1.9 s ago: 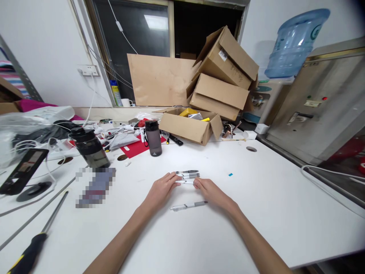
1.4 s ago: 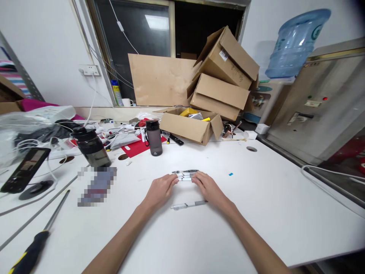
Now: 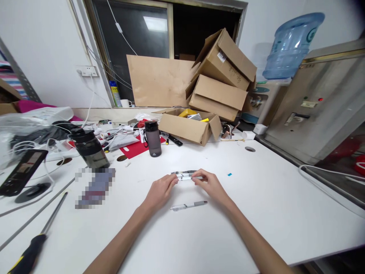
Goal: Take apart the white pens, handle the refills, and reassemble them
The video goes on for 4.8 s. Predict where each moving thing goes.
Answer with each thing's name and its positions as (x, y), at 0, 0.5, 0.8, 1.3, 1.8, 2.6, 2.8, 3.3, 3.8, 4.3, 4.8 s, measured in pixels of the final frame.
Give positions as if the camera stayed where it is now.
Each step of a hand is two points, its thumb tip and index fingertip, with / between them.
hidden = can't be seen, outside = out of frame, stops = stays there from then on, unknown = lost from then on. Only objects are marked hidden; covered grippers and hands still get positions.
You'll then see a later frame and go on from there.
white pen with grey grip: (185, 178) (182, 175) (181, 176) (182, 177) (178, 174) (182, 180) (183, 180) (184, 182) stops
thin pen refill: hidden hidden (195, 170) (194, 173) (200, 163) (195, 166) (195, 166) (199, 166) (200, 166) (198, 162) (197, 164)
right hand: (194, 178)/(192, 178) (201, 169)/(201, 167) (204, 166)/(203, 165) (200, 170)/(198, 177) (209, 163)/(208, 169) (205, 167)/(203, 167) (205, 167)/(203, 169) (210, 162)/(207, 174) (212, 161)/(210, 175) (207, 165)/(206, 166) (206, 166)/(206, 165)

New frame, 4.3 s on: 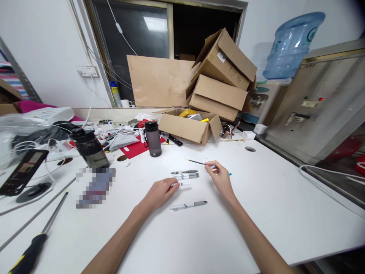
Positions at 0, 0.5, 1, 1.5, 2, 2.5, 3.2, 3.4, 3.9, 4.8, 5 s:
right hand: (206, 165)/(206, 166) (206, 166)/(205, 166) (205, 166)/(204, 166) (205, 167)/(204, 166) (205, 166)/(205, 166) (206, 166)/(204, 166) (205, 166)/(204, 167) (206, 166)/(205, 167) (209, 163)/(208, 171) (213, 160)/(212, 175) (214, 160)/(212, 176)

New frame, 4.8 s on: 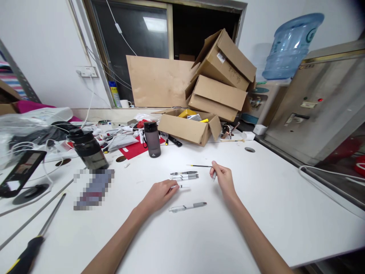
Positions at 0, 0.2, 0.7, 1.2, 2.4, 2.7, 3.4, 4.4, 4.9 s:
white pen with grey grip: (184, 186) (184, 186) (178, 178) (172, 174) (179, 179) (178, 180) (176, 176) (181, 179) (182, 179)
thin pen refill: (201, 166) (201, 167) (201, 166) (195, 168) (192, 177) (192, 177) hidden hidden hidden
left hand: (178, 185)/(178, 191) (178, 186)/(178, 192) (175, 178)/(177, 187) (173, 176)/(175, 174) (178, 181)/(181, 179) (178, 181)/(181, 180) (175, 178)/(177, 178) (179, 181)/(181, 180) (178, 180)/(181, 180)
right hand: (213, 161)/(212, 176) (213, 161)/(212, 177) (212, 161)/(211, 176) (204, 168)/(204, 172) (196, 175)/(197, 181) (196, 177)/(195, 179) (204, 169)/(202, 165) (195, 176)/(193, 175) (197, 174)/(193, 173)

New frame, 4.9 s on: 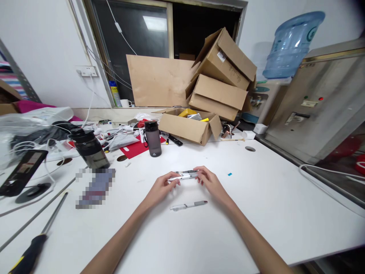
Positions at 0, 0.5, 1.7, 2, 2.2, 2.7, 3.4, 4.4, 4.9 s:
white pen with grey grip: (182, 177) (184, 178) (184, 178) (182, 176) (176, 185) (190, 180) (211, 173) stops
left hand: (179, 179)/(182, 179) (180, 179)/(183, 179) (181, 180)/(184, 180) (180, 177)/(182, 177) (178, 173)/(180, 179) (187, 183)/(190, 187) (179, 184)/(183, 188) (179, 189)/(183, 193) (179, 189)/(183, 193)
right hand: (198, 173)/(194, 172) (199, 172)/(195, 172) (198, 173)/(194, 176) (196, 175)/(191, 176) (191, 180)/(186, 177) (199, 169)/(195, 173) (223, 158)/(223, 164) (224, 159)/(220, 160) (224, 158)/(220, 159)

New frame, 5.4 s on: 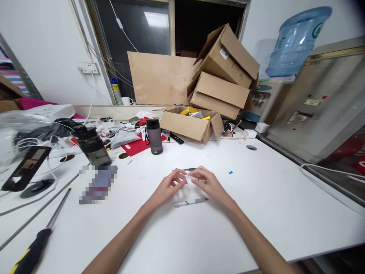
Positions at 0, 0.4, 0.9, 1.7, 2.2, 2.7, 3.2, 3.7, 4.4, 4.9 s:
white pen with grey grip: (188, 177) (188, 173) (188, 182) (188, 199) stops
left hand: (186, 180)/(188, 177) (176, 171)/(175, 173) (178, 182)/(179, 184) (176, 191)/(178, 194) (169, 177)/(171, 179) (169, 178)/(171, 179) (173, 175)/(174, 170) (177, 176)/(174, 176) (178, 174)/(179, 187) (178, 174)/(174, 188)
right hand: (193, 179)/(189, 176) (203, 166)/(198, 171) (199, 183)/(198, 184) (200, 192)/(199, 196) (207, 177)/(203, 177) (205, 178)/(201, 176) (202, 169)/(205, 173) (201, 173)/(198, 176) (196, 176)/(197, 185) (195, 177)/(194, 184)

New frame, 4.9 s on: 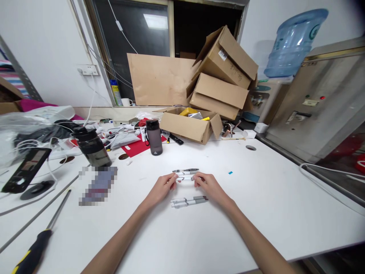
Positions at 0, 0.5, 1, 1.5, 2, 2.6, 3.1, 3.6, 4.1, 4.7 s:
white pen with grey grip: (186, 179) (186, 179) (185, 177) (184, 173) (183, 173) (182, 176) (177, 171) (178, 172) stops
left hand: (178, 174)/(174, 188) (178, 174)/(176, 188) (178, 174)/(180, 185) (177, 172)/(181, 182) (176, 171)/(180, 180) (178, 173)/(180, 183) (172, 169)/(176, 177) (172, 169)/(176, 178) stops
right hand: (195, 178)/(193, 184) (195, 177)/(192, 177) (195, 176)/(192, 177) (202, 167)/(202, 163) (207, 164)/(204, 166) (199, 170)/(199, 179) (208, 163)/(207, 172) (205, 165)/(204, 170) (203, 166)/(203, 167) (208, 161)/(208, 173)

